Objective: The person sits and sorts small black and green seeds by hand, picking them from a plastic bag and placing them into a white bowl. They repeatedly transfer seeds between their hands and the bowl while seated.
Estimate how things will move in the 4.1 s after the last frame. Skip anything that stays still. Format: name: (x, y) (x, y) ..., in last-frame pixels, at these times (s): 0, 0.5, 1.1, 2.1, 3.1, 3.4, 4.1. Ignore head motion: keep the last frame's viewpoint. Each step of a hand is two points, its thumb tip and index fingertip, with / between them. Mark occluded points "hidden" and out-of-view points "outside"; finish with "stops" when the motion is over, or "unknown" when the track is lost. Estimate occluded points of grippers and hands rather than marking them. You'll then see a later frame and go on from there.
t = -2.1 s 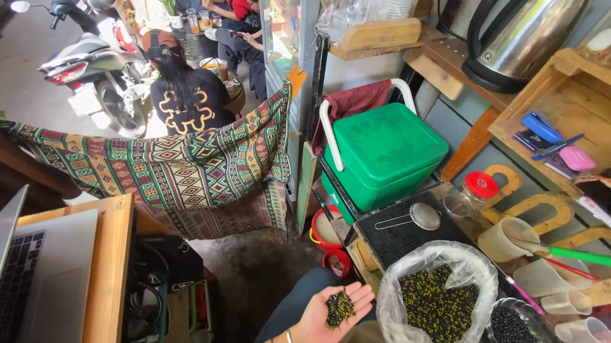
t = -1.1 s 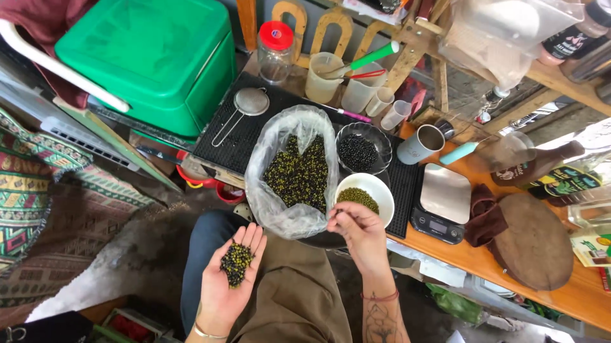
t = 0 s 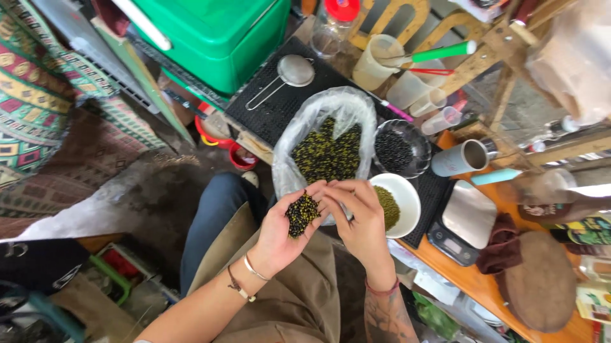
handful of mixed black and green seeds: (302, 213) (334, 196) (326, 182) (311, 198) (314, 196) (316, 198) (317, 200)
left hand: (300, 190)/(323, 181) (330, 174)/(337, 180) (329, 161)/(349, 151) (308, 177)/(329, 169) (317, 177)/(339, 166) (320, 179)/(341, 168) (320, 181)/(340, 168)
right hand: (325, 197)/(322, 188) (345, 174)/(343, 170) (360, 166)/(359, 156) (319, 188)/(322, 186) (424, 154)/(421, 146) (389, 188)/(394, 185) (331, 194)/(329, 185)

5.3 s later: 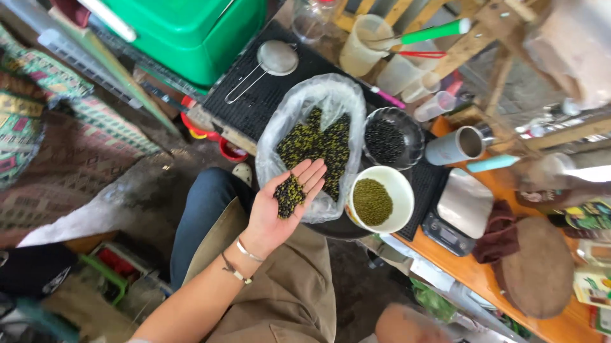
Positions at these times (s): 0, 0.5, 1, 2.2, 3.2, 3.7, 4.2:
handful of mixed black and green seeds: (289, 195) (285, 196) (313, 199) (325, 203) (281, 209) stops
white bowl of green seeds: (382, 199) (382, 199) (382, 199) (382, 199) (386, 199) (407, 204) (403, 200)
left hand: (291, 174)/(312, 160) (285, 175)/(308, 159) (316, 177)/(338, 162) (330, 183)/(351, 168) (282, 189)/(302, 173) (282, 194)/(301, 179) (280, 194)/(299, 179)

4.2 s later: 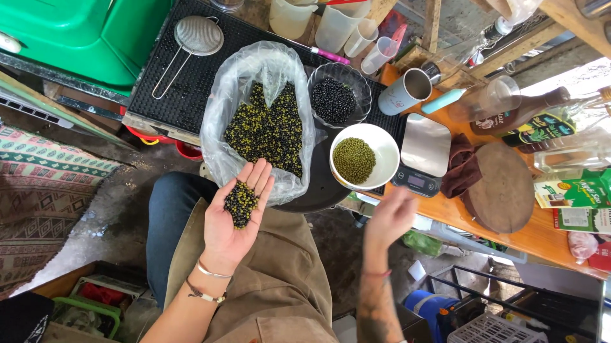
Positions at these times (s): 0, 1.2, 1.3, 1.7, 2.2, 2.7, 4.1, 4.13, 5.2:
handful of mixed black and green seeds: (241, 203) (240, 205) (242, 205) (250, 193) (258, 178) (255, 176) (254, 169) (254, 168) (254, 156)
white bowl of green seeds: (364, 157) (365, 158) (361, 160) (336, 159) stops
left hand: (235, 184)/(252, 163) (236, 186)/(252, 165) (238, 184)/(253, 164) (245, 171)/(261, 152) (252, 154)/(271, 133) (248, 144)/(263, 134) (244, 139)/(263, 117) (244, 139)/(263, 117) (243, 131)/(262, 114)
right hand: (399, 189)/(385, 191) (389, 152)/(396, 147) (388, 158)/(389, 153) (365, 161)/(374, 152) (272, 158)/(265, 151) (256, 155)/(253, 149) (245, 164)/(242, 145) (245, 163)/(242, 145) (274, 130)/(273, 125)

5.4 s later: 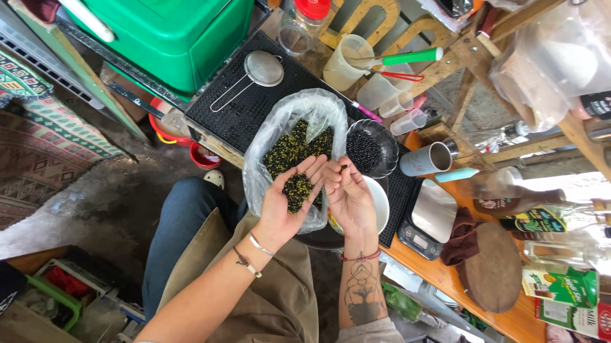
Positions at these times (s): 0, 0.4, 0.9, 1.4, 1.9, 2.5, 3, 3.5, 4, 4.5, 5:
handful of mixed black and green seeds: (297, 191) (291, 195) (288, 198) (289, 199) (287, 197) (296, 199) (293, 208) (295, 211) (293, 209) (291, 201) (289, 203)
left hand: (293, 171)/(315, 154) (288, 174)/(309, 159) (285, 178)/(306, 161) (287, 179)/(307, 163) (285, 178)/(305, 161) (294, 178)/(315, 162) (295, 180)/(315, 165) (298, 178)/(317, 166) (295, 177)/(313, 167) (291, 181)/(310, 165) (289, 183)/(308, 168)
right hand: (344, 169)/(340, 162) (348, 172)/(335, 157) (342, 193)/(336, 160) (374, 181)/(374, 151) (383, 152)/(390, 126) (368, 190)/(365, 176) (300, 194)/(297, 186) (293, 195)/(293, 186) (296, 192)/(294, 187) (347, 178)/(341, 166) (357, 193)/(347, 166)

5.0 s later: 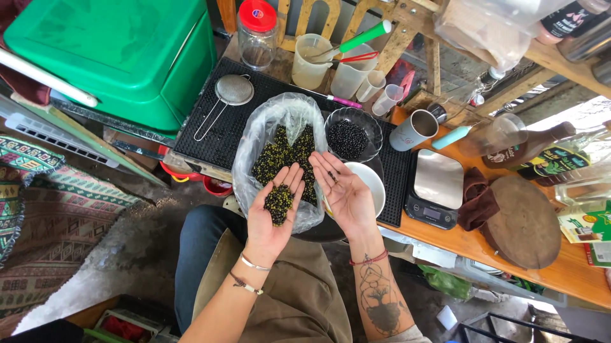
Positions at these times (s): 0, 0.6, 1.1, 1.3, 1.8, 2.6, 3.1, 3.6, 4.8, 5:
left hand: (272, 184)/(288, 166) (270, 189)/(285, 169) (264, 192)/(279, 172) (266, 190)/(280, 171) (271, 190)/(287, 171) (272, 187)/(283, 188) (269, 189)/(285, 170) (271, 185)/(288, 165) (270, 191)/(288, 174) (266, 189)/(285, 172)
right hand: (338, 177)/(324, 154) (367, 148)/(350, 122) (380, 168)/(369, 145) (375, 175)/(369, 154) (295, 196)/(283, 190) (282, 198)/(281, 199) (344, 157)/(344, 155) (299, 187)/(291, 182) (338, 163)/(332, 161) (405, 142)/(392, 139)

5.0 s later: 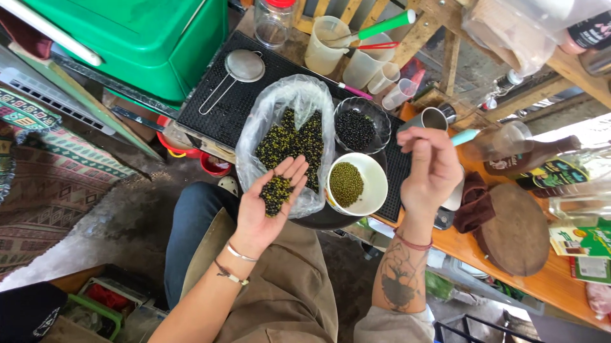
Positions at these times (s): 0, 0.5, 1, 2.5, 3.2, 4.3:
right hand: (422, 139)/(409, 134) (404, 137)/(408, 118) (310, 182)/(305, 176) (289, 182)/(286, 174) (284, 180)/(284, 177) (303, 177)/(299, 170)

